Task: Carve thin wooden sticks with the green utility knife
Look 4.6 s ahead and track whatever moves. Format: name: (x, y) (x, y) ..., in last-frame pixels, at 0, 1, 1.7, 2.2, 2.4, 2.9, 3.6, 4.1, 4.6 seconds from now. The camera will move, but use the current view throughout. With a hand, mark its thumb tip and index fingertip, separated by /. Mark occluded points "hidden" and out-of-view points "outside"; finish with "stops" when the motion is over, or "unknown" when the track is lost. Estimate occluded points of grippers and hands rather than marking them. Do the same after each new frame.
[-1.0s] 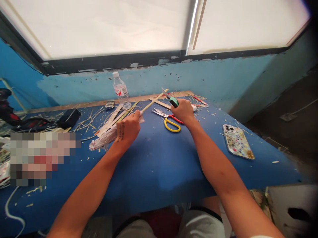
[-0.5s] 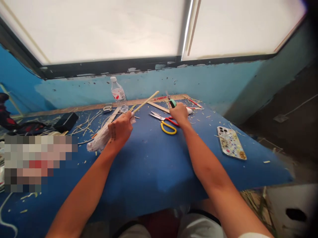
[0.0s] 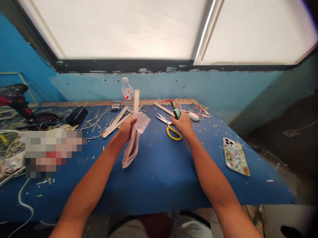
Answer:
green utility knife: (177, 114) hidden (172, 126) stops
flat pale bamboo strip: (136, 112) (162, 125) (146, 156) stops
green-backed bamboo strip: (164, 109) (164, 109) (164, 109) (164, 109) (169, 105) (167, 95) (148, 124) (148, 131) (150, 134)
crumpled pale pink cloth: (134, 140) (131, 158) (108, 145) (108, 152) (108, 152) (120, 150) (123, 141) (127, 146) (132, 145)
left hand: (138, 117)/(142, 119) (135, 134)/(137, 136) (121, 162)/(122, 152) (103, 170)/(104, 162) (102, 152)/(104, 149) (118, 140)/(116, 136) (121, 133)/(121, 128) (126, 137)/(128, 131) (130, 137)/(133, 130)
right hand: (173, 118)/(177, 115) (159, 123)/(161, 125) (173, 117)/(172, 117) (175, 109)/(175, 109) (180, 104)/(179, 104) (180, 101)/(179, 102) (166, 103)/(163, 109) (166, 109)/(161, 115) (170, 114)/(164, 120)

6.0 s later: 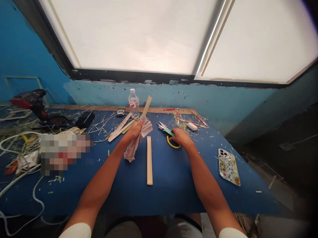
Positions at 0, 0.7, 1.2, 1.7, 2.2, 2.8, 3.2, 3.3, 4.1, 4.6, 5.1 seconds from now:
green utility knife: (170, 133) (170, 123) (166, 126) (166, 127) (167, 127) (165, 128) (166, 128) (166, 128) (180, 120) (170, 126) (170, 123)
green-backed bamboo strip: (143, 115) (149, 120) (152, 124) (156, 128) (153, 122) (156, 126) (156, 126) (156, 125) (157, 131) (155, 128) (154, 127)
crumpled pale pink cloth: (138, 139) (142, 142) (145, 143) (144, 144) (146, 142) (144, 149) (144, 150) (144, 150) (146, 152) (143, 152) (134, 149)
left hand: (145, 121)/(144, 127) (154, 131)/(152, 130) (153, 131)/(149, 131) (148, 130)/(146, 132) (150, 126)/(149, 131) (154, 131)/(154, 138) (154, 131)/(153, 138) (154, 132)/(154, 138) (155, 134)/(154, 142) (153, 134)/(153, 139) (153, 134)/(150, 136)
right hand: (170, 137)/(171, 133) (167, 127)/(170, 126) (163, 129)/(166, 129) (163, 130)/(165, 130) (164, 129)/(168, 131) (167, 131)/(168, 131) (167, 131)/(169, 131) (167, 131)/(169, 131) (180, 126)/(181, 126) (172, 131)/(172, 130) (176, 127)/(176, 127)

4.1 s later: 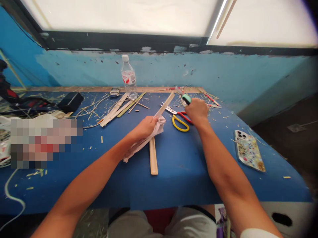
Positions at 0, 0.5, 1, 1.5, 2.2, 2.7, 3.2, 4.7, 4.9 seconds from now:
green utility knife: (187, 99) (175, 107) (175, 104) (188, 101) (200, 99) (187, 102) (193, 97) (176, 107) (170, 112)
green-backed bamboo strip: (160, 113) (157, 110) (156, 108) (157, 106) (157, 104) (156, 109) (154, 107) (156, 106) (155, 104)
crumpled pale pink cloth: (147, 138) (143, 138) (132, 135) (129, 134) (128, 131) (122, 134) (120, 135) (147, 131) (147, 131)
left hand: (157, 116)/(156, 125) (155, 115)/(155, 122) (154, 116)/(151, 119) (152, 116)/(149, 118) (152, 115)/(149, 117) (154, 115)/(149, 118) (151, 114)/(147, 116) (156, 114)/(155, 119) (156, 112)/(155, 116)
right hand: (188, 106)/(189, 106) (178, 112)/(178, 112) (183, 107)/(183, 108) (189, 106)/(188, 107) (198, 105)/(200, 104) (188, 106)/(187, 106) (189, 101)/(190, 105) (169, 107)/(175, 111) (169, 113)/(172, 114)

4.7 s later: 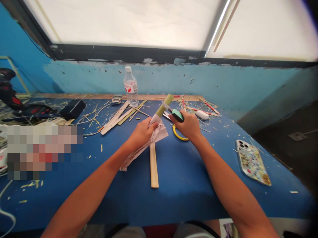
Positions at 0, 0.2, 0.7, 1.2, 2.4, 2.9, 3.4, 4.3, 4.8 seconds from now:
green utility knife: (177, 116) (171, 120) (172, 119) (170, 119) (173, 118) (185, 111) (190, 108) (187, 107) (188, 110)
green-backed bamboo strip: (158, 115) (157, 114) (159, 114) (158, 115) (160, 117) (161, 115) (162, 115) (163, 118) (160, 118)
crumpled pale pink cloth: (149, 140) (148, 140) (149, 142) (141, 141) (148, 143) (150, 141) (151, 140) (143, 149) (145, 147)
left hand: (158, 123)/(156, 127) (157, 121)/(156, 125) (159, 123)/(157, 126) (155, 124)/(152, 125) (159, 125)/(156, 130) (163, 123)/(160, 130) (164, 121)/(158, 130) (166, 122)/(158, 131) (163, 121)/(159, 130)
right hand: (170, 116)/(176, 120) (171, 122)/(173, 123) (173, 120)/(176, 120) (173, 122)/(175, 122) (178, 120)/(180, 119) (183, 115)/(183, 117) (186, 113)/(189, 118) (190, 113)/(190, 113) (184, 111)/(186, 116)

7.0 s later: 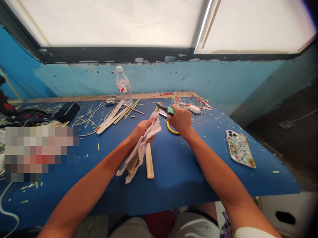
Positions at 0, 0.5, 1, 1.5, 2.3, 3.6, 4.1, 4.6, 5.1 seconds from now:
green utility knife: (170, 111) (174, 107) (174, 104) (170, 111) (170, 110) (169, 111) (172, 106) (181, 106) (180, 106)
right hand: (169, 112)/(170, 112) (173, 110)/(174, 112) (175, 110)/(176, 110) (167, 114)/(168, 117) (167, 111)/(168, 114) (165, 113)/(167, 114) (172, 109)/(173, 111) (179, 107)/(179, 109) (177, 108)/(177, 110)

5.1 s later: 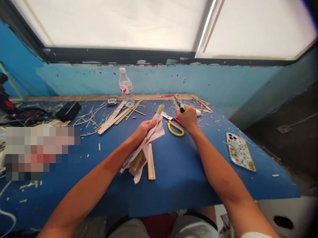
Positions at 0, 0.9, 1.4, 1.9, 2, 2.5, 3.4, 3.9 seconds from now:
crumpled pale pink cloth: (144, 144) (149, 142) stops
left hand: (160, 119)/(158, 128) (158, 120)/(159, 127) (156, 118)/(152, 123) (153, 121)/(151, 123) (154, 120)/(151, 123) (154, 121)/(152, 124) (154, 118)/(152, 126) (154, 123)/(152, 126)
right hand: (178, 109)/(178, 111) (168, 106)/(169, 107) (171, 106)/(172, 106) stops

